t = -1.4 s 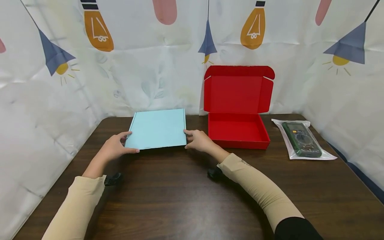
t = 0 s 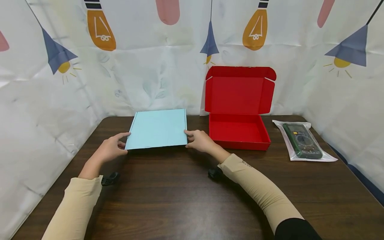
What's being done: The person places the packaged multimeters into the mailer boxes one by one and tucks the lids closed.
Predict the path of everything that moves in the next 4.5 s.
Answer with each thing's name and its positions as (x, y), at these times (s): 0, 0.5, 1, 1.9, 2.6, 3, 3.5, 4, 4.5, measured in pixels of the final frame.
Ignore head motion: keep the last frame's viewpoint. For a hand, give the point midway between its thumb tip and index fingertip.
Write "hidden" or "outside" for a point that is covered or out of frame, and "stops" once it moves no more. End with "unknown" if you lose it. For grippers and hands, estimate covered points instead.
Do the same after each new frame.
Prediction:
left hand: (121, 143) (124, 140) (124, 138) (139, 130) (139, 130) (139, 132) (140, 134) stops
right hand: (178, 139) (176, 138) (173, 137) (166, 135) (167, 135) (168, 136) stops

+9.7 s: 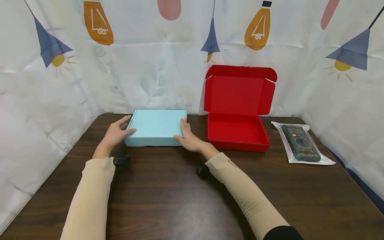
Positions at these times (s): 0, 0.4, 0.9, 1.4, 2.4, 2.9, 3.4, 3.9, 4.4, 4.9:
left hand: (126, 122) (125, 123) (125, 123) (125, 120) (151, 120) (169, 119) (188, 120) (199, 124) (203, 127) (206, 130)
right hand: (171, 128) (175, 128) (176, 127) (181, 126) (212, 128) (237, 123) (259, 115) (273, 116) (280, 122) (287, 130)

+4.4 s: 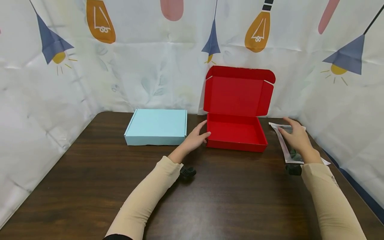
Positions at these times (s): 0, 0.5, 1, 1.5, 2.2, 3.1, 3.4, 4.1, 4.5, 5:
green multimeter in plastic bag: (295, 146) (295, 146) (296, 143) (296, 143) (301, 142) (309, 140) (305, 138) (284, 129) (268, 125) (252, 121)
right hand: (278, 123) (284, 131) (286, 135) (286, 135) (291, 133) (297, 129) (293, 128) (270, 123) (255, 120) (242, 120)

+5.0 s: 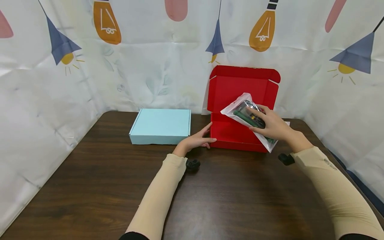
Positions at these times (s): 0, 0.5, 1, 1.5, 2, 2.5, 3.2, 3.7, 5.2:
green multimeter in plastic bag: (255, 121) (248, 120) (245, 118) (242, 120) (240, 125) (238, 129) stops
left hand: (209, 130) (209, 131) (210, 130) (209, 131) (208, 131) (209, 131) (209, 131) (208, 131) (199, 109)
right hand: (246, 120) (238, 120) (236, 122) (233, 126) (230, 131) (229, 135) (227, 135) (227, 135) (274, 105)

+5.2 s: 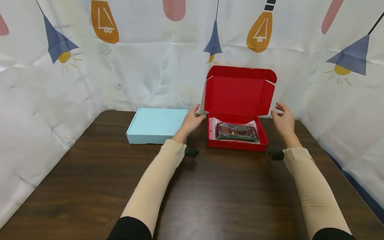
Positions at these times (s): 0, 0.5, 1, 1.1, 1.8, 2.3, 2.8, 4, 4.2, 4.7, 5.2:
red mailer box: (238, 112) (238, 112) (239, 112) (238, 113) (238, 116) (237, 119) (237, 123) (237, 126) stops
left hand: (197, 109) (203, 108) (202, 107) (202, 107) (202, 112) (201, 114) (201, 116) (202, 101) (205, 100) (210, 106) (209, 109)
right hand: (271, 105) (264, 105) (263, 106) (262, 107) (259, 112) (260, 115) (261, 120) (277, 106) (271, 106) (265, 111) (263, 113)

